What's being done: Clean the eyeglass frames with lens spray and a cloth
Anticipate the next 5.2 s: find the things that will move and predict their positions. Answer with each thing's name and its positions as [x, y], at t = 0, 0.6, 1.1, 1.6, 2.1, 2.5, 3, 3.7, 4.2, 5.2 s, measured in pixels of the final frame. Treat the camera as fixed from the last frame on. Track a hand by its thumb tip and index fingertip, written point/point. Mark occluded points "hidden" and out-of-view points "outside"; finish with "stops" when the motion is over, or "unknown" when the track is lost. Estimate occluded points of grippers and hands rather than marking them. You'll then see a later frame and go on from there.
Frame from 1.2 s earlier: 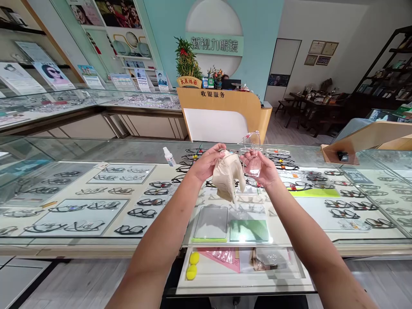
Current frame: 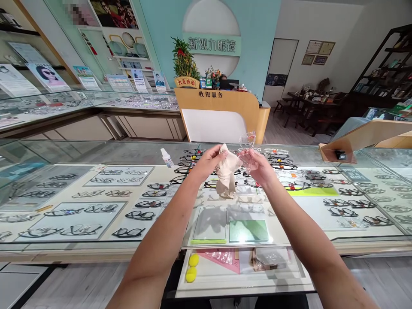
beige cleaning cloth: [227, 170] [232, 178] [233, 180] [233, 179] [234, 182] [234, 180] [233, 173] [239, 170] [240, 170] [240, 166]
left hand: [232, 154]/[227, 155] [246, 165]/[241, 162] [248, 169]/[243, 166] [249, 172]/[238, 167] [250, 177]/[240, 171] [245, 162]/[235, 158] [235, 157]/[225, 154] [244, 160]/[236, 154] [247, 161]/[243, 165] [247, 161]/[243, 158]
right hand: [249, 150]/[247, 153] [245, 151]/[245, 153] [244, 153]/[242, 157] [242, 155]/[240, 158] [242, 155]/[240, 158] [245, 153]/[244, 155] [248, 150]/[249, 152] [245, 152]/[248, 154] stops

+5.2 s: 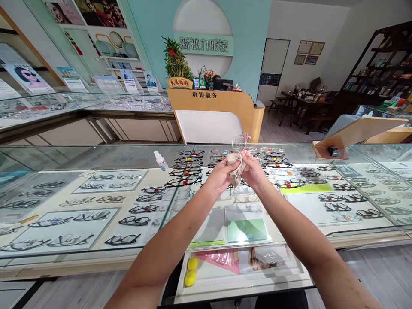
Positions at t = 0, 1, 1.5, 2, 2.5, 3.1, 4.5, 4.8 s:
beige cleaning cloth: [236, 167] [238, 165] [238, 165] [233, 164] [227, 157] stops
clear-framed eyeglasses: [241, 152] [239, 150] [241, 151] [239, 153] [237, 155] [237, 163] stops
left hand: [242, 161]/[238, 158] [249, 164]/[243, 159] [244, 162]/[241, 160] [234, 153]/[236, 155] [218, 145]/[224, 150] [236, 164]/[230, 154] [226, 151]/[227, 155] [236, 161]/[230, 150]
right hand: [240, 153]/[242, 156] [239, 151]/[242, 155] [241, 151]/[245, 156] [238, 153]/[236, 154] [239, 155]/[240, 159] [235, 162]/[234, 165] [233, 164]/[233, 167] [233, 163]/[231, 166]

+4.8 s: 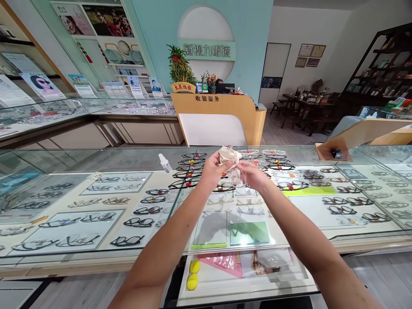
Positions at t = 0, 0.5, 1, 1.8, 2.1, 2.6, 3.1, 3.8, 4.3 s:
beige cleaning cloth: [230, 161] [227, 160] [230, 164] [218, 160] [219, 149] [172, 112] [230, 169] [258, 196] [243, 193]
clear-framed eyeglasses: [238, 167] [235, 164] [238, 163] [236, 160] [238, 151] [226, 99] [232, 111] [244, 107] [245, 101]
left hand: [239, 163]/[232, 153] [221, 147]/[220, 149] [230, 153]/[230, 156] [239, 171]/[228, 144] [241, 168]/[235, 133] [218, 119]/[183, 83] unknown
right hand: [236, 165]/[233, 168] [239, 164]/[237, 166] [242, 161]/[238, 162] [247, 162]/[245, 168] [255, 151]/[253, 159] [256, 132]/[275, 85] [245, 130]/[258, 102] [258, 129]/[274, 94] [259, 124]/[273, 87]

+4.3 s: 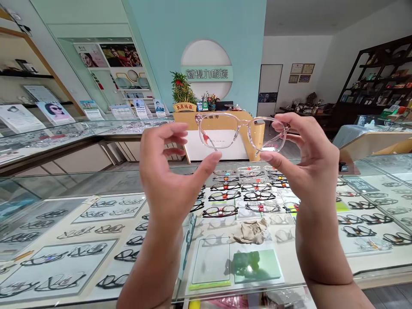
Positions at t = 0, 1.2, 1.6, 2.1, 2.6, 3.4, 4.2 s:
clear-framed eyeglasses: [243, 132] [232, 132] [228, 132] [229, 138] [233, 127] [225, 128] [237, 137]
left hand: [222, 155]/[189, 130] [224, 149]/[198, 124] [222, 148]/[194, 122] [231, 152]/[198, 125] [221, 145]/[200, 118] [222, 146]/[195, 118] [233, 158]/[193, 124]
right hand: [259, 154]/[272, 118] [256, 145]/[265, 119] [253, 147]/[253, 126] [250, 150]/[248, 134] [252, 144]/[266, 109] [245, 151]/[256, 111] [281, 128]/[270, 122]

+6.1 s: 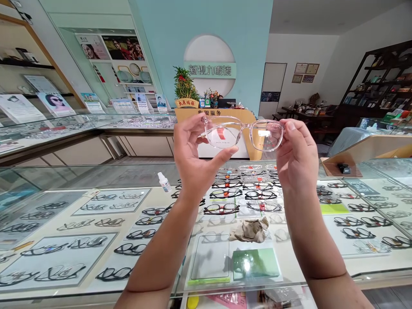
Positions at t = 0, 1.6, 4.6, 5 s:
beige cleaning cloth: [250, 230] [250, 230] [250, 230] [262, 233]
left hand: [240, 158]/[202, 117] [222, 128]/[236, 137] unknown
right hand: [286, 124]/[277, 124] [240, 152]/[236, 146] [334, 252]/[329, 245] [340, 248]/[332, 231]

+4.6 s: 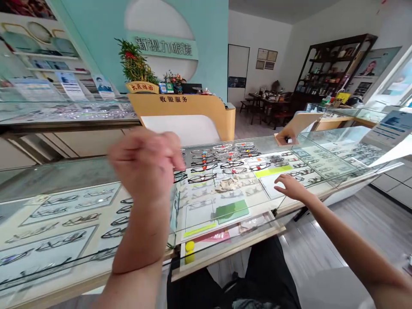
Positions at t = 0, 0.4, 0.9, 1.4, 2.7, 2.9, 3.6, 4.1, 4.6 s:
beige cleaning cloth: [229, 185] [232, 185] [217, 189] [185, 199] [154, 210] stops
drawer with yellow cases and packets: [227, 239] [227, 239] [227, 239] [227, 239] [232, 236] [233, 240] [236, 250] stops
drawer with pink packets: hidden hidden hidden hidden [307, 207] [310, 209] [315, 218] [311, 213] [311, 213]
left hand: [167, 136]/[166, 153] [232, 190]/[233, 180] [216, 196]/[221, 191] [178, 207]/[182, 199] [218, 257]/[214, 250] [217, 263]/[214, 263] [233, 302]/[224, 297] [257, 179]/[253, 181] [259, 165]/[255, 162]
right hand: [275, 187]/[273, 185] [279, 185]/[277, 178] [278, 184]/[277, 176] [283, 198]/[277, 178] [292, 204]/[297, 211] [299, 221]/[302, 219] [309, 209]/[305, 208] [297, 172]/[305, 167] [301, 171]/[303, 166]

